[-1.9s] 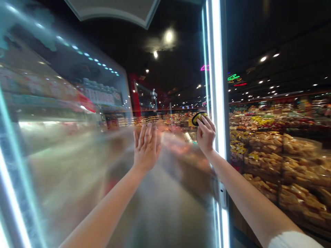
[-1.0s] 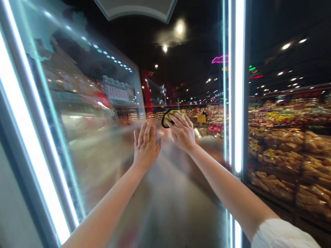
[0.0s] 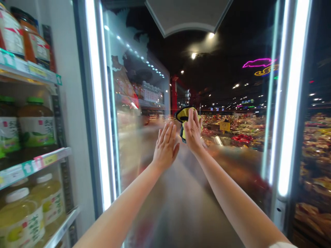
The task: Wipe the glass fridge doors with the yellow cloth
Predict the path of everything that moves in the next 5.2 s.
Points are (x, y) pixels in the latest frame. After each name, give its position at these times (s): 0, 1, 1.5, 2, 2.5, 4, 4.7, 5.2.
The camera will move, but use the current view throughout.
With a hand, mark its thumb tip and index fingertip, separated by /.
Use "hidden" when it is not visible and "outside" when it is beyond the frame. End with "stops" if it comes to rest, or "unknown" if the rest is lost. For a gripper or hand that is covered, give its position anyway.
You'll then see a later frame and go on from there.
yellow cloth with black trim: (187, 121) (175, 124) (166, 127) (156, 130) (143, 130) (116, 121) (128, 142) (138, 143)
glass fridge door: (194, 124) (203, 122) (202, 121) (196, 121) (187, 123) (171, 129) (177, 130) (185, 130)
left hand: (178, 144)/(175, 126) (186, 134)/(186, 122) (175, 137)/(176, 127) (165, 141)/(166, 131) (151, 136)/(151, 127) (125, 124)/(121, 114) (136, 147)/(135, 137) (146, 149)/(146, 140)
right hand: (185, 122)/(189, 107) (210, 134)/(204, 127) (191, 138)/(184, 125) (177, 141)/(171, 131) (172, 144)/(166, 134) (163, 153)/(155, 141) (155, 152)/(149, 140) (163, 153)/(158, 143)

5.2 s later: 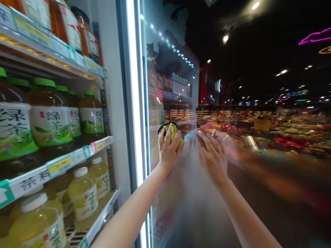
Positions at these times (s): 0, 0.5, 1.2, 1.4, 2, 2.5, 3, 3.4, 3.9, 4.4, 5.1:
yellow cloth with black trim: (171, 134) (182, 137) (196, 149) (200, 135) (230, 136) (248, 142) (269, 142) (287, 139) (322, 143) outside outside
glass fridge door: (230, 124) (236, 126) (250, 132) (249, 131) (250, 135) (250, 132) (255, 132) (254, 134) (249, 125) (248, 118) (254, 124)
left hand: (179, 142)/(179, 132) (191, 146)/(192, 136) (205, 160)/(209, 150) (210, 142)/(207, 131) (240, 150)/(245, 138) (256, 158)/(267, 147) (280, 160)/(292, 148) (303, 155)/(309, 139) (330, 162)/outside outside outside
right hand: (200, 149)/(194, 137) (213, 152)/(206, 140) (232, 158)/(222, 149) (237, 157)/(228, 152) (263, 163)/(257, 162) (288, 171)/(283, 169) outside/(321, 180) outside outside outside outside

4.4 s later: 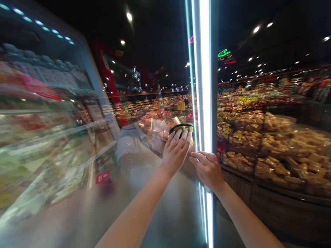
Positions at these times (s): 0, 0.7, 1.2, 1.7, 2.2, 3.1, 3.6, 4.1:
yellow cloth with black trim: (182, 134) (183, 131) (181, 130) (165, 137) (157, 143) (139, 155) (119, 168) (95, 175)
glass fridge door: (114, 124) (122, 129) (122, 130) (131, 138) (130, 141) (121, 136) (112, 137) (107, 139)
left hand: (188, 144)/(194, 130) (188, 140)/(191, 129) (187, 139)/(190, 128) (171, 145)/(170, 133) (165, 148)/(163, 137) (147, 159)/(144, 148) (130, 172)/(127, 161) (109, 180)/(102, 169)
right hand: (196, 160)/(189, 160) (199, 146)/(194, 147) (198, 144)/(193, 147) (199, 148)/(193, 150) (194, 151)/(188, 152) (174, 156)/(165, 156) (156, 163)/(144, 157) (143, 172)/(131, 166)

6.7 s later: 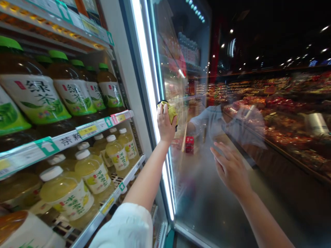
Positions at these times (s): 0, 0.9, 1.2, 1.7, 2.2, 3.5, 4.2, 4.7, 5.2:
yellow cloth with black trim: (168, 114) (191, 154) (179, 146) (194, 151) (216, 154) (294, 183) outside outside outside
glass fridge door: (238, 121) (235, 119) (240, 121) (253, 123) (267, 120) (273, 117) (284, 113) (285, 113) (289, 116)
left hand: (176, 116)/(167, 105) (196, 160)/(193, 150) (186, 148)/(176, 139) (202, 155)/(192, 145) (223, 158)/(213, 147) (298, 194)/(321, 187) outside outside outside
right hand: (217, 158)/(209, 148) (223, 172)/(214, 162) (233, 176)/(224, 165) (250, 181)/(240, 171) (289, 190)/(272, 178) outside outside outside outside

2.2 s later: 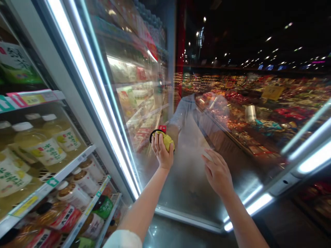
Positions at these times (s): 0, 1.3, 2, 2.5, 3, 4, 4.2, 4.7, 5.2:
yellow cloth with black trim: (163, 141) (216, 158) (249, 146) (269, 154) (267, 160) (285, 143) outside outside outside
glass fridge door: (202, 110) (205, 108) (211, 105) (212, 104) (213, 108) (224, 102) (234, 96) (280, 57) (267, 43)
left hand: (170, 144)/(160, 135) (218, 165)/(228, 158) (252, 158)/(261, 147) (270, 163)/(288, 156) (271, 169)/(288, 165) (285, 151)/(302, 144) (319, 166)/outside outside unknown
right hand: (208, 163)/(200, 156) (257, 169)/(246, 160) (284, 176)/(268, 167) (302, 183)/(285, 180) (307, 188)/(290, 184) outside/(320, 176) outside outside unknown

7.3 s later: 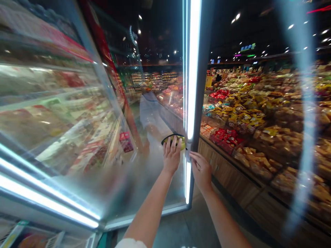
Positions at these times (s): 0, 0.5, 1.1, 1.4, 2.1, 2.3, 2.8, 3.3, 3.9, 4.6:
yellow cloth with black trim: (174, 143) (174, 147) (162, 142) (151, 153) (122, 156) (126, 164) (104, 166) (77, 171) (38, 191) (46, 194)
glass fridge door: (114, 110) (110, 114) (108, 116) (114, 117) (117, 116) (115, 117) (105, 120) (97, 127) (94, 132) (93, 135)
left hand: (179, 149)/(182, 139) (177, 153)/(182, 144) (165, 150)/(167, 140) (154, 158)/(157, 149) (130, 162)/(126, 152) (129, 168)/(130, 159) (110, 172)/(108, 162) (85, 177)/(79, 167) (49, 189)/(29, 185) (50, 194)/(37, 192)
right hand: (194, 159)/(187, 154) (193, 154)/(186, 151) (182, 150)/(176, 146) (171, 154)/(164, 150) (155, 161)/(148, 155) (148, 164)/(142, 159) (118, 172)/(111, 166) (94, 182)/(88, 177) (89, 188)/(87, 182) (90, 200)/(81, 196)

